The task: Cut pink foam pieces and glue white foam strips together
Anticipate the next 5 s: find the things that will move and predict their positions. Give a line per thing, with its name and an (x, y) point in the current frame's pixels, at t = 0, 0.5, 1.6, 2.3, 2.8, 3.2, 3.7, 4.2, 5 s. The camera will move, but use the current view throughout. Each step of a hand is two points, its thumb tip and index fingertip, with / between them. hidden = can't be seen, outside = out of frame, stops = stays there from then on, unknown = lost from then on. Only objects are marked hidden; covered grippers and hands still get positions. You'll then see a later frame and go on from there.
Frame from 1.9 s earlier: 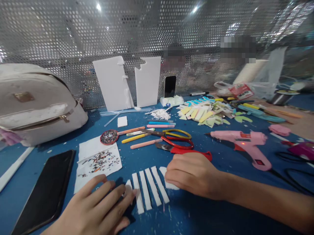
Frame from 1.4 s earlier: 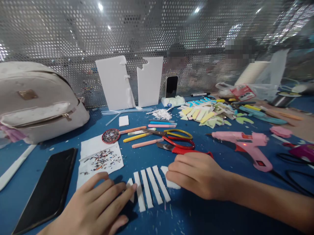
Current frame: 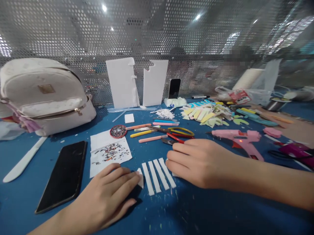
pink hot glue gun: (241, 138) (241, 138) (241, 138) (241, 138) (241, 138) (241, 138) (241, 138) (226, 142) (180, 153)
left hand: (133, 194)/(142, 177) (133, 195)/(143, 180) (136, 193)/(144, 179) (134, 192)/(142, 180) (134, 189)/(142, 179) (133, 188)/(142, 179) (132, 188)/(143, 179) (129, 189)/(144, 179) (128, 188)/(143, 180)
right hand: (173, 160)/(177, 167) (174, 161)/(179, 169) (177, 162)/(179, 168) (177, 161)/(181, 170) (180, 161)/(182, 170) (181, 160)/(182, 169) (225, 175)/(224, 179) unknown

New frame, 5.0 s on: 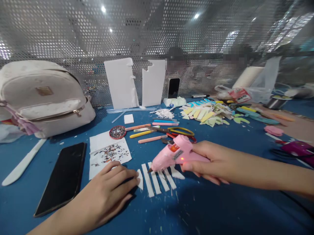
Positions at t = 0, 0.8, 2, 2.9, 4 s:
pink hot glue gun: (178, 154) (162, 153) stops
right hand: (177, 164)/(181, 169) (163, 161)/(178, 170) (161, 161)/(175, 169) (161, 160)/(173, 168) (159, 159)/(163, 164)

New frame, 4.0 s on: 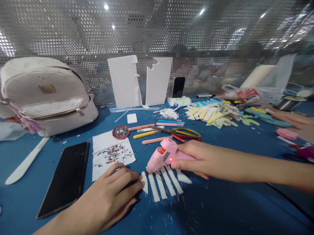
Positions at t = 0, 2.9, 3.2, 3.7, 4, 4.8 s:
pink hot glue gun: (169, 155) hidden (237, 136) stops

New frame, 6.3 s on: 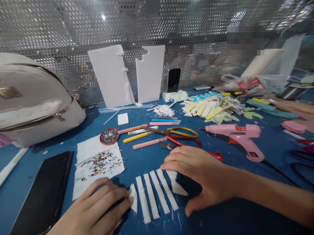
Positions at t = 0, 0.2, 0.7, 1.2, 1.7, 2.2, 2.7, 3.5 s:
right hand: (180, 210)/(163, 171) (179, 204)/(163, 173) (181, 207)/(163, 173) (176, 187)/(172, 187) (173, 191)/(170, 190) (174, 182)/(177, 184) (179, 179)/(183, 184) (179, 176)/(182, 184)

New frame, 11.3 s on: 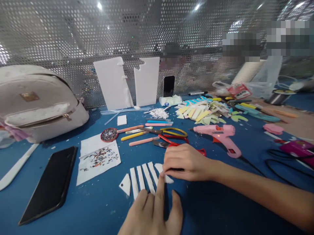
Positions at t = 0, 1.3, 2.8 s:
left hand: (170, 205)/(172, 194) (125, 187)/(126, 156) (158, 212)/(156, 173)

